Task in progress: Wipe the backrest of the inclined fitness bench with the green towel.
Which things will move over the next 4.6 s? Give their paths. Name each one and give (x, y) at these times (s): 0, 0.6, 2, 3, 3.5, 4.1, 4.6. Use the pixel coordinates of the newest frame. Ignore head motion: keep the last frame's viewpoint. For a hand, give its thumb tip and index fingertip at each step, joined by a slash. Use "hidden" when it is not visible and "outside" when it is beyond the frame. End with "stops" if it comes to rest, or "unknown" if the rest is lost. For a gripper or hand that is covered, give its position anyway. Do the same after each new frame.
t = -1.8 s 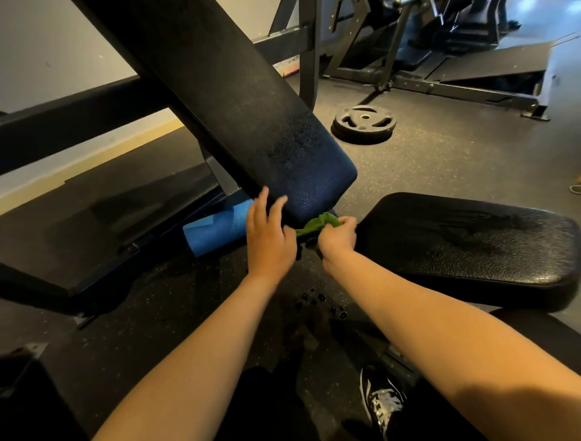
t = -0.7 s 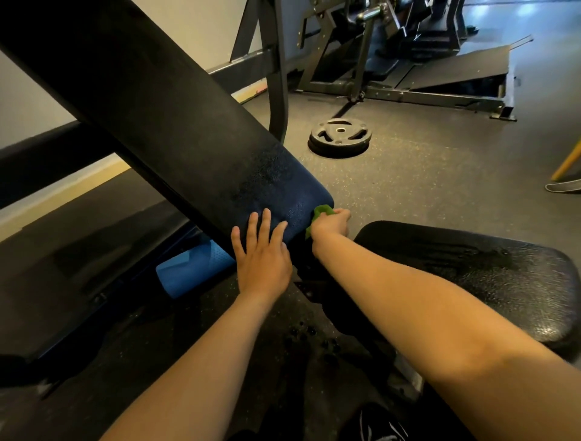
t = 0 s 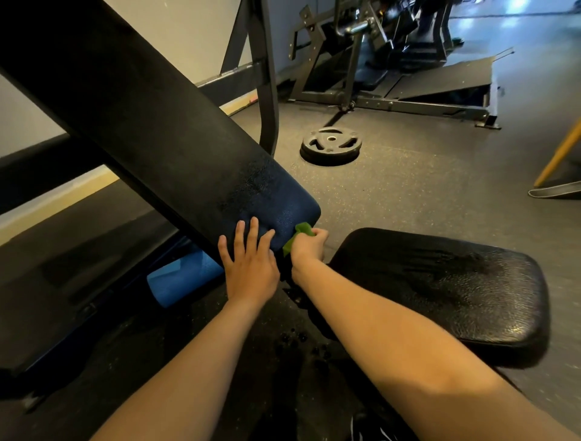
green towel: (300, 233) (305, 223) outside outside outside outside outside
left hand: (269, 250)/(270, 227) (268, 249)/(269, 229) outside outside outside outside outside
right hand: (303, 240)/(307, 231) (313, 227)/(315, 225) outside outside outside outside outside

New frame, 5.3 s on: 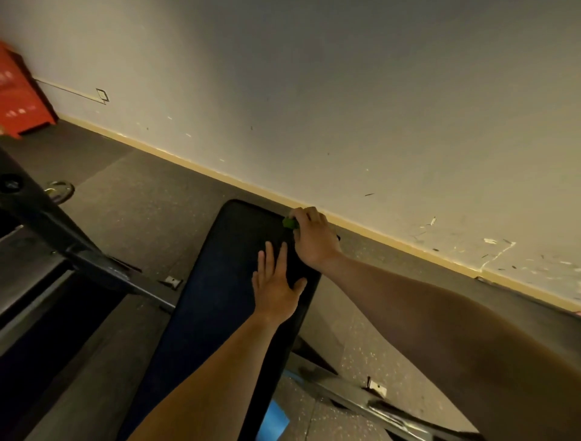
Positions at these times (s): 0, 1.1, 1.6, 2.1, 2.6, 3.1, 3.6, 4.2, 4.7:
green towel: (290, 222) (329, 240) (322, 272) (318, 282) (336, 254) (313, 302) (317, 295) (283, 374) (288, 359)
left hand: (303, 275)/(283, 242) (302, 282)/(283, 248) (298, 300)/(285, 260) (296, 307)/(284, 268) (288, 326)/(281, 280) (283, 332)/(280, 287) (279, 340)/(275, 297) (259, 375)/(258, 336) (240, 418)/(227, 371)
right hand: (295, 230)/(289, 216) (327, 250)/(324, 241) (318, 277)/(319, 272) (314, 292)/(312, 289) (324, 254)/(325, 261) (301, 307)/(303, 314) (312, 299)/(320, 295) (277, 383)/(280, 385) (279, 367)/(283, 368)

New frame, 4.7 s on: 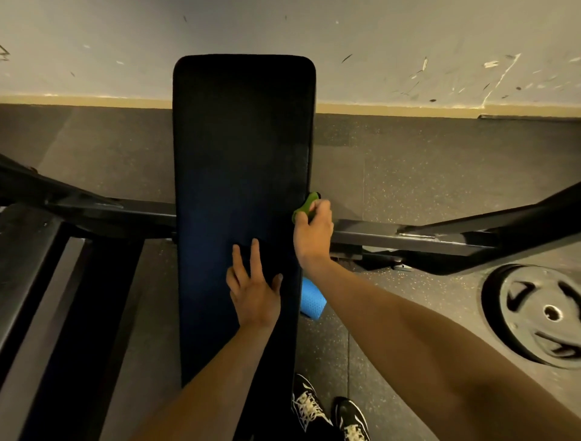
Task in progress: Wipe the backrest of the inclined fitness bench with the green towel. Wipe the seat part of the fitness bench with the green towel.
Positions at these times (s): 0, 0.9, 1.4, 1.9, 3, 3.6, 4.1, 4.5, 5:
green towel: (307, 206) (304, 250) (298, 324) (296, 350) outside outside outside outside outside
left hand: (280, 275)/(252, 240) (282, 329)/(248, 302) (280, 338)/(253, 309) (266, 412)/(230, 391) outside/(215, 436) outside outside outside outside
right hand: (300, 217)/(305, 214) (299, 261)/(304, 254) (293, 336)/(296, 333) (293, 361)/(297, 359) outside outside outside outside outside

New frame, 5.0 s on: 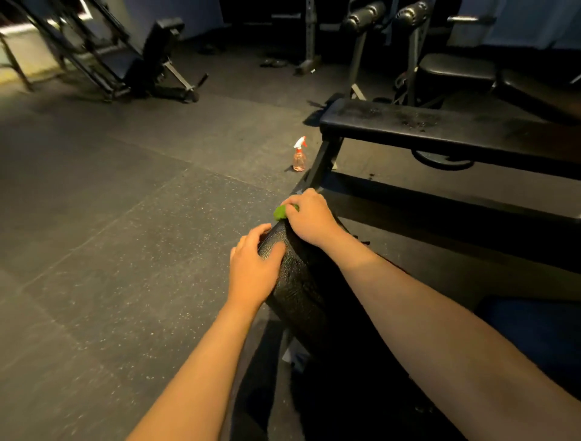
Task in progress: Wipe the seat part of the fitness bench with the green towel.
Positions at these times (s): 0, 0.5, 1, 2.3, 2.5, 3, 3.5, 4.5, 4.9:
green towel: (282, 212) (282, 215) (271, 227) (238, 260) (259, 224) (301, 212) (266, 240) (260, 233) (242, 294)
left hand: (280, 243)/(269, 224) (275, 272)/(243, 243) (271, 266)/(249, 237) (274, 272)/(213, 241) (277, 265)/(231, 233) (275, 264)/(242, 234) (276, 273)/(255, 242) (226, 283)/(244, 266) (212, 285)/(243, 271)
right hand: (289, 203)/(281, 209) (288, 213)/(283, 206) (279, 229)/(273, 215) (240, 244)/(238, 256) (266, 212)/(261, 222) (313, 211)/(306, 222) (284, 247)/(275, 230) (271, 235)/(260, 226) (260, 297)/(253, 285)

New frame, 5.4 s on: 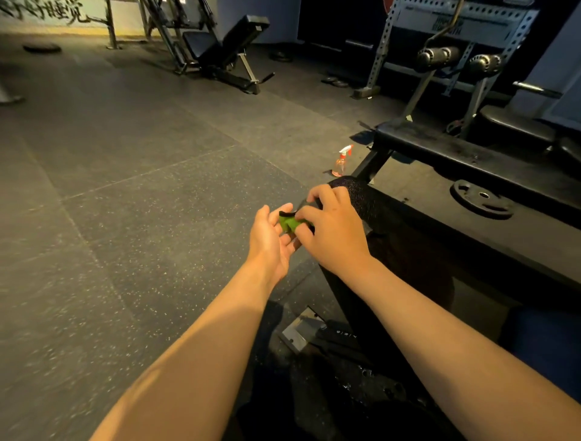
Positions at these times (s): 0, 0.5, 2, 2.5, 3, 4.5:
green towel: (290, 222) (312, 196) (366, 191) (351, 203) (374, 203) (353, 259)
left hand: (265, 209)/(292, 208) (302, 201)/(308, 204) (327, 209)/(299, 195) (339, 213)/(306, 195) (329, 218)/(304, 199) (330, 214)/(314, 184)
right hand: (303, 222)/(303, 219) (323, 189)/(311, 182) (382, 206)/(374, 188) (363, 219)/(359, 205) (386, 219)/(385, 204) (335, 296)/(354, 257)

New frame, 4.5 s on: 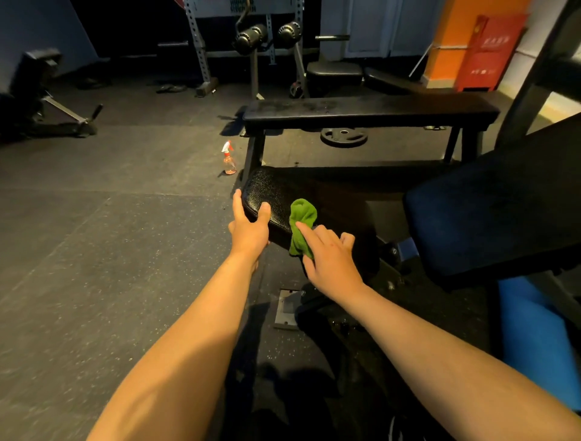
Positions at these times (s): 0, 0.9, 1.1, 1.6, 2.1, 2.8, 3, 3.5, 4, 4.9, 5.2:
green towel: (301, 225) (355, 250) (357, 250) (363, 247) (323, 206) (321, 200) (321, 202) (368, 208) (331, 192) (306, 172) (327, 174)
left hand: (266, 203)/(237, 188) (302, 229)/(246, 226) (302, 228)/(247, 224) (301, 230)/(247, 224) (304, 228)/(282, 193) (303, 228)/(298, 206) (304, 230)/(297, 209) (303, 229)/(296, 214) (307, 218)/(294, 199) (306, 209)/(283, 194) (298, 200)/(285, 194)
right hand: (305, 258)/(302, 223) (346, 268)/(346, 245) (343, 260)/(342, 242) (357, 263)/(351, 244) (326, 231)/(315, 210) (335, 227)/(318, 212) (345, 233)/(325, 214) (372, 238)/(361, 215) (349, 220)/(334, 202) (324, 192)/(308, 182) (339, 192)/(327, 182)

